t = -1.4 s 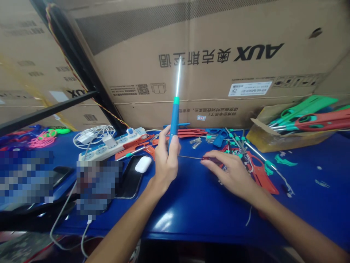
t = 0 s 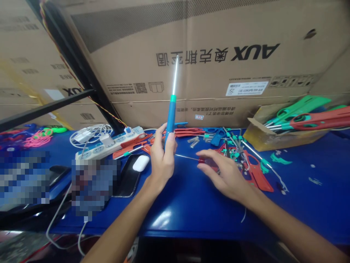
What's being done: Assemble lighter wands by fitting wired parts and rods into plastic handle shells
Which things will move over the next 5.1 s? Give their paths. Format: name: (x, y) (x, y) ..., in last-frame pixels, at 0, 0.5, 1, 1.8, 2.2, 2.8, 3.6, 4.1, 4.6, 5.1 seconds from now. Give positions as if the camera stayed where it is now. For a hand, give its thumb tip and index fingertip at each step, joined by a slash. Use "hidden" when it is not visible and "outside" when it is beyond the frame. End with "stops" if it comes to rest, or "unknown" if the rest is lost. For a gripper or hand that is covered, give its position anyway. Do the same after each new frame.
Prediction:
blue lighter wand with metal rod: (171, 116) (172, 117) (172, 117) (173, 118) (177, 122) (173, 119) (172, 119) (188, 125) (216, 137) (213, 132)
small red-handled screwdriver: (199, 160) (200, 158) (200, 158) (200, 163) (200, 161) (201, 160) (198, 160) (194, 165) (176, 163) (176, 163)
left hand: (172, 133)/(171, 125) (174, 134)/(174, 126) (173, 133)/(174, 125) (174, 135)/(175, 126) (176, 136)/(177, 129) (174, 135)/(176, 128) (174, 139)/(172, 128) (184, 145)/(182, 131) (209, 163)/(204, 140) (206, 162)/(211, 155)
right hand: (198, 167)/(196, 157) (201, 162)/(201, 162) (201, 164)/(201, 158) (196, 169)/(196, 161) (199, 165)/(196, 162) (198, 167)/(194, 158) (197, 156)/(195, 166) (195, 166)/(189, 162) (205, 147)/(199, 148) (213, 141)/(212, 144)

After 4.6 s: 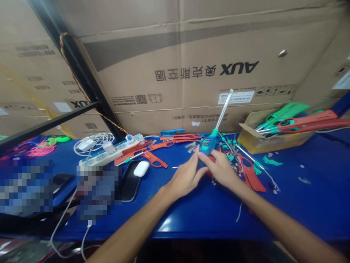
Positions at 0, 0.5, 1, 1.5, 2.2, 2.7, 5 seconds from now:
blue lighter wand with metal rod: (210, 142) (208, 138) (208, 144) (209, 143) (238, 123) (300, 121) hidden
left hand: (205, 166)/(199, 145) (202, 166)/(207, 159) (204, 170)/(209, 169) (202, 169)/(207, 167) (186, 158)/(191, 155) (188, 160)/(193, 158) (187, 159)/(191, 158)
right hand: (200, 151)/(195, 152) (208, 146)/(207, 149) (211, 149)/(216, 157) (211, 147)/(216, 156) (237, 131)/(238, 131) (305, 91)/(306, 108) unknown

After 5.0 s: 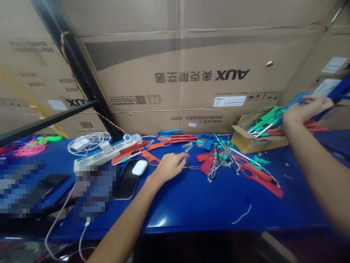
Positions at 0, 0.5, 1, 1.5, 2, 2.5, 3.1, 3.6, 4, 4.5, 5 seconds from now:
red handle half shell: hidden hidden hidden hidden (185, 137) (190, 132) (195, 147) (178, 175) stops
red lighter handle shell: (207, 165) (207, 165) (207, 165) (207, 165) (207, 165) (207, 165) (207, 165) (206, 167) (206, 168) (206, 151) (199, 176)
loose white wire with black tip: (246, 213) (246, 213) (242, 212) (217, 185) stops
left hand: (184, 158)/(188, 157) (185, 159)/(189, 158) (185, 159)/(189, 157) (186, 143)/(186, 142) (189, 139)/(189, 139) (182, 139)/(187, 132) (177, 142)/(178, 136) (164, 136)/(165, 134) (166, 140)/(168, 140) stops

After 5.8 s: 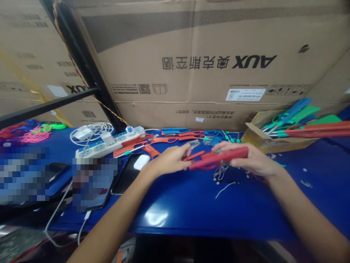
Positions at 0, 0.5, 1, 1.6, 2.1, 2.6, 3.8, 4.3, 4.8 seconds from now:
red handle half shell: (193, 156) (202, 153) (207, 148) (199, 152) (179, 136) (184, 134) (198, 149) (190, 139) (194, 186)
red lighter handle shell: (219, 157) (215, 156) (209, 155) (208, 156) (222, 142) (219, 138) stops
red handle half shell: (210, 156) (210, 156) (210, 156) (210, 156) (210, 156) (208, 147) (199, 155) (204, 151) (200, 155)
left hand: (194, 163)/(190, 160) (208, 159)/(203, 161) (206, 151)/(201, 162) (202, 156)/(195, 162) (183, 136)/(178, 144) (185, 136)/(187, 138) (203, 156)/(202, 146) (188, 135)/(190, 143) (195, 182)/(196, 185)
right hand: (226, 162)/(217, 151) (206, 161)/(205, 157) (208, 154)/(209, 144) (205, 155)/(201, 149) (223, 138)/(226, 130) (210, 155)/(201, 150) (212, 149)/(213, 135) (225, 149)/(224, 143) (210, 154)/(209, 154)

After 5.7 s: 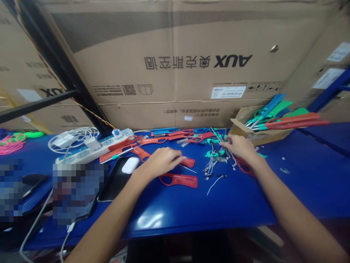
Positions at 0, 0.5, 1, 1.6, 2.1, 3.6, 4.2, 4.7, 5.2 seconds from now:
metal rod with green collar and wires: (223, 142) (222, 121) (194, 144) (162, 126) (165, 128) (177, 144) stops
left hand: (185, 158)/(179, 164) (180, 146)/(178, 150) (186, 149)/(192, 139) (161, 132)/(160, 120) (163, 132)/(167, 128) (181, 145)/(180, 141) (180, 145)/(182, 143) (175, 142)/(178, 139) (176, 143)/(178, 141)
right hand: (221, 142)/(225, 142) (224, 125)/(221, 122) (196, 149)/(195, 135) (190, 163)/(184, 152) (194, 172)/(189, 165) (203, 141)/(208, 141) (197, 146)/(195, 141) (196, 148)/(195, 146) (199, 147)/(196, 150)

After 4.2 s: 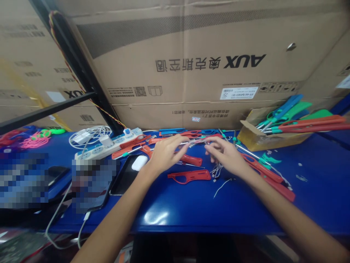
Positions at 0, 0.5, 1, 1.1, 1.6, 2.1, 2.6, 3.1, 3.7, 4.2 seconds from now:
red handle half shell: (190, 176) (190, 176) (190, 176) (190, 176) (190, 176) (190, 176) (190, 176) (190, 176) (184, 177) (184, 178)
metal rod with green collar and wires: (185, 143) (182, 141) (183, 141) (184, 141) (184, 144) (182, 141) (183, 143) (176, 165) (168, 175) (167, 178)
left hand: (188, 145)/(190, 143) (183, 142)/(185, 139) (184, 143)/(186, 141) (185, 142)/(186, 141) (185, 144)/(185, 143) (183, 141)/(184, 142) (184, 145)/(184, 145) (174, 167)/(174, 167) (170, 178)/(170, 178) (174, 180)/(172, 180)
right hand: (205, 147)/(203, 142) (204, 149)/(202, 147) (207, 148)/(204, 150) (208, 147)/(206, 153) (208, 143)/(207, 154) (204, 150)/(201, 149) (202, 152)/(199, 151) (196, 172)/(192, 173) (191, 180)/(186, 181) (191, 181)/(190, 181)

